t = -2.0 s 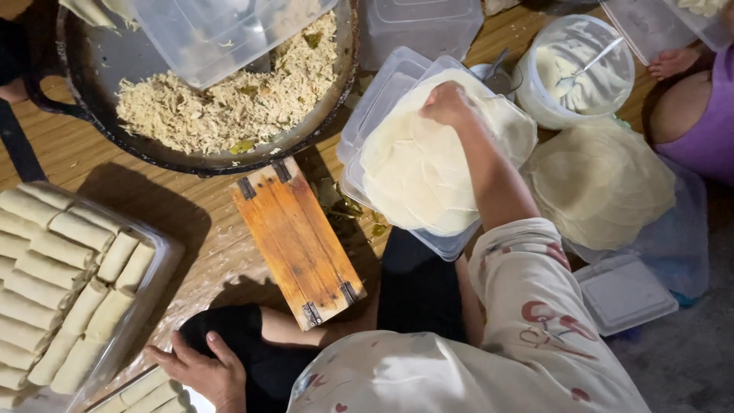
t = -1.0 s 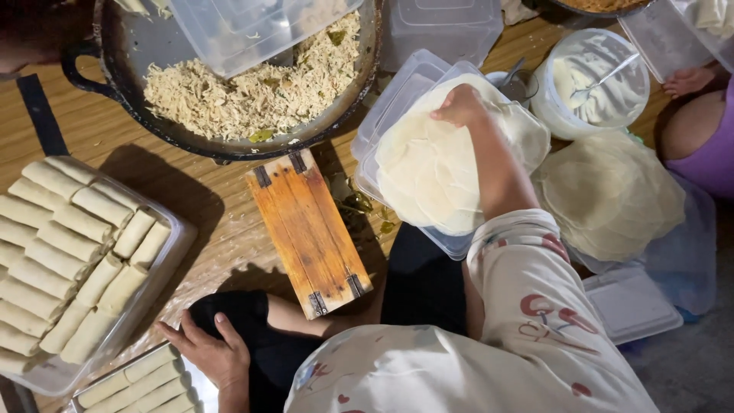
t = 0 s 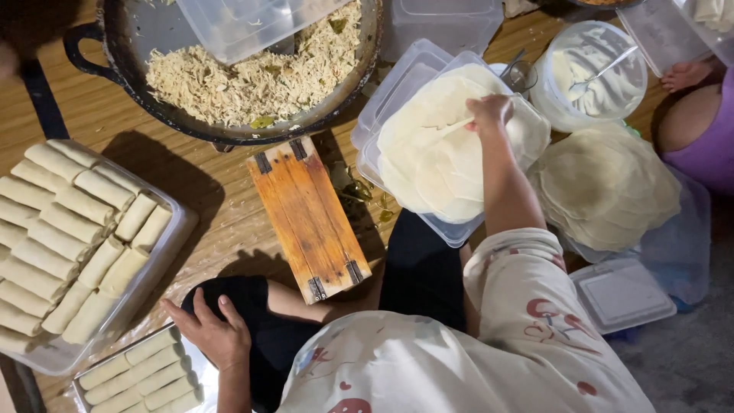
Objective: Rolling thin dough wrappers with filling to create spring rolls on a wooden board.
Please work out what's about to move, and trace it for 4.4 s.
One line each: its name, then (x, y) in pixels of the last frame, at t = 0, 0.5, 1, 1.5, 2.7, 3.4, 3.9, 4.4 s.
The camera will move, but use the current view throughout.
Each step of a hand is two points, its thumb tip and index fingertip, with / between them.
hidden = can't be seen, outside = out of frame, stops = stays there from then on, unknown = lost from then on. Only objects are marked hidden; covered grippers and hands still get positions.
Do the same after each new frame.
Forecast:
thin round dough wrapper: (442, 143) (437, 136) (464, 131) (459, 143) (475, 131) (347, 127) (310, 298) (290, 282)
left hand: (222, 297)/(199, 290) (313, 220)/(306, 197) (459, 167)/(458, 158) (517, 160)/(503, 145) (469, 119)/(478, 116) (348, 135)/(343, 118) (294, 295)/(299, 273) (261, 307)/(257, 288)
right hand: (469, 101)/(485, 102) (472, 112)/(478, 117) (483, 86)/(487, 92) (509, 192)/(503, 191) (464, 139)/(485, 135) (365, 128)/(362, 116) (301, 288)/(302, 275) (320, 263)/(321, 264)

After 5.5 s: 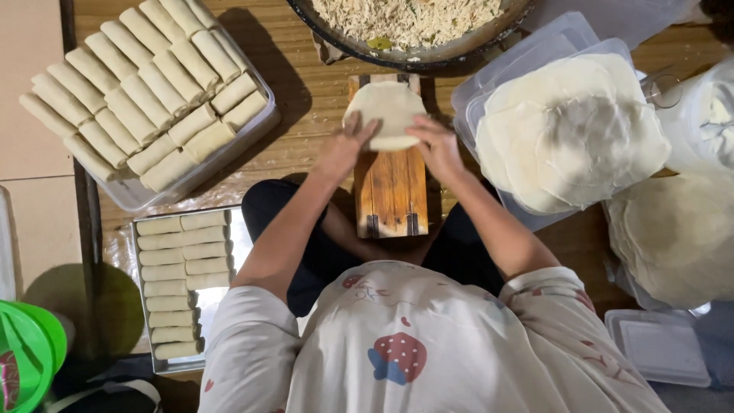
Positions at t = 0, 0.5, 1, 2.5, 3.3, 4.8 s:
thin round dough wrapper: (385, 116) (382, 152) (395, 155) (395, 150) (374, 154) (372, 158)
pinch of shredded filling: hidden hidden hidden (441, 22) (370, 173) (376, 171)
left hand: (355, 140)/(377, 118) (371, 192)/(372, 159) (387, 208)/(380, 165) (387, 194)/(374, 159) (361, 191)/(359, 182) (365, 185)/(362, 180)
right hand: (414, 137)/(405, 128) (403, 186)/(398, 169) (446, 60)/(442, 51) (436, 22)/(435, 13) (375, 170)/(368, 168) (385, 185)/(388, 172)

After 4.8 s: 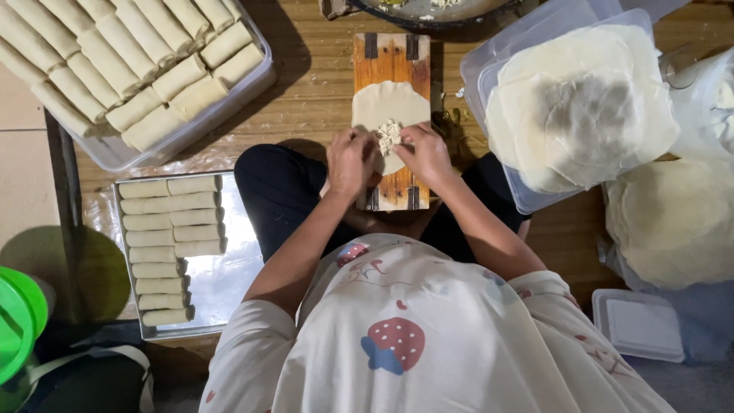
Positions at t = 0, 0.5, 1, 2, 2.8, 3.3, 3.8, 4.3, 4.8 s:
pinch of shredded filling: (389, 135) (387, 130) (387, 130) (392, 133) (397, 139) (404, 140) (393, 139) (384, 142) (377, 141)
left hand: (377, 150)/(375, 144) (375, 139)/(373, 134) (366, 138)/(366, 133) (383, 142)/(385, 132) (394, 155)/(396, 136) (399, 147)/(399, 141) (370, 141)/(377, 136) (374, 155)/(375, 137) (365, 157)/(361, 145)
right hand: (397, 151)/(401, 138) (403, 146)/(401, 143) (388, 162)/(390, 157) (405, 138)/(407, 139) (408, 144)/(400, 128) (410, 139)/(408, 124) (435, 61)/(428, 48) (385, 154)/(380, 137) (384, 144)/(381, 140)

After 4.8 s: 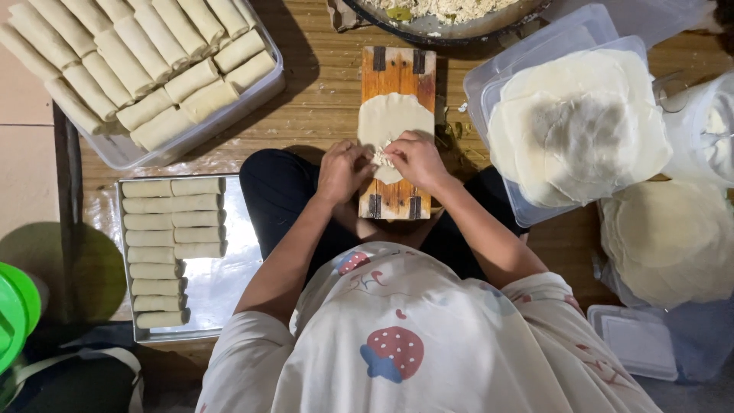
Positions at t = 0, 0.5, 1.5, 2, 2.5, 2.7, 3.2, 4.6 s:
thin round dough wrapper: (396, 132) (396, 132) (402, 135) (401, 131) (404, 131) (404, 130) (400, 128) (381, 128)
pinch of shredded filling: (385, 156) (396, 160) (395, 156) (399, 152) (400, 148) hidden hidden hidden
left hand: (373, 171)/(369, 159) (381, 168)/(383, 157) (397, 183)/(399, 178) (394, 172)/(389, 166) (388, 157)/(386, 156) (387, 151)/(383, 147) (408, 187)/(413, 151) (395, 183)/(398, 149)
right hand: (392, 160)/(390, 155) (394, 171)/(393, 152) (415, 148)/(403, 144) (405, 174)/(405, 162) (414, 156)/(413, 153) (411, 155)/(412, 148) (412, 154)/(412, 144) (398, 202)/(419, 181)

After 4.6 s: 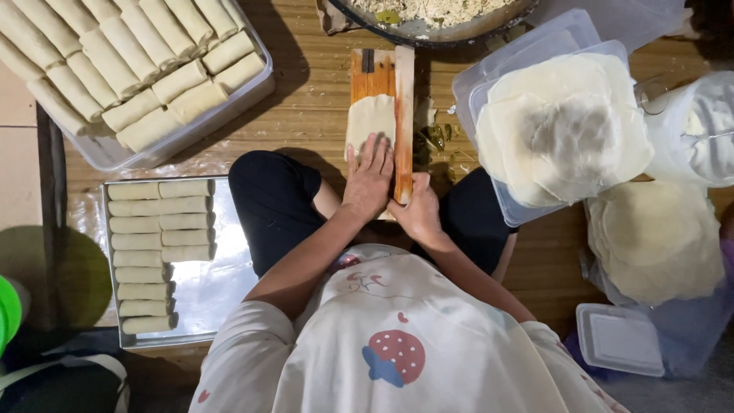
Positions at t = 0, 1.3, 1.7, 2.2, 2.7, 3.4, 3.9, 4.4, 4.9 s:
thin round dough wrapper: (373, 128) (374, 130) (371, 126) (376, 130) (376, 131) (389, 132) stops
left hand: (387, 183)/(389, 149) (360, 160)/(353, 160) (354, 155)/(349, 154) (376, 164)/(378, 156) (379, 165)/(380, 154) (386, 171)/(378, 146) (382, 160)/(379, 155) (371, 134)/(373, 124) (372, 130)/(368, 96)
right hand: (390, 201)/(410, 181) (370, 163)/(371, 158) (367, 160)/(369, 160) (373, 129)/(378, 111) (377, 133)/(382, 121) (403, 169)/(405, 158) (386, 135)/(389, 133) (388, 127)/(392, 129) (388, 128)/(392, 127)

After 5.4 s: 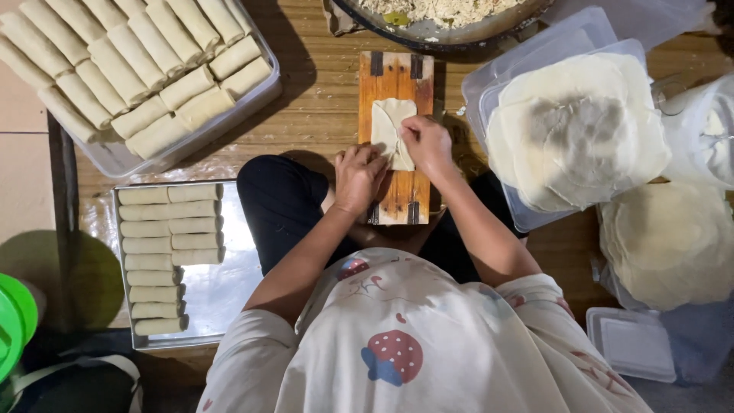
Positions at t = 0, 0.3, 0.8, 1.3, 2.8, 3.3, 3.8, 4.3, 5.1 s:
thin round dough wrapper: (392, 135) (398, 137) (404, 137) (406, 132) (416, 106) (409, 111) (395, 154) (388, 160) (389, 185)
left hand: (390, 167)/(389, 163) (392, 168)/(393, 162) (393, 161)/(392, 155) (396, 159)/(393, 148) (407, 112)/(411, 101) (405, 114)/(396, 93) (384, 152)/(363, 113) (383, 166)/(388, 148) (377, 197)/(379, 175)
right hand: (403, 133)/(403, 130) (404, 179)/(408, 159) (418, 165)/(418, 159) (406, 170)/(414, 145) (423, 103)/(419, 97) (416, 117)/(414, 100) (394, 169)/(409, 132) (390, 170)/(388, 148) (382, 198)/(383, 174)

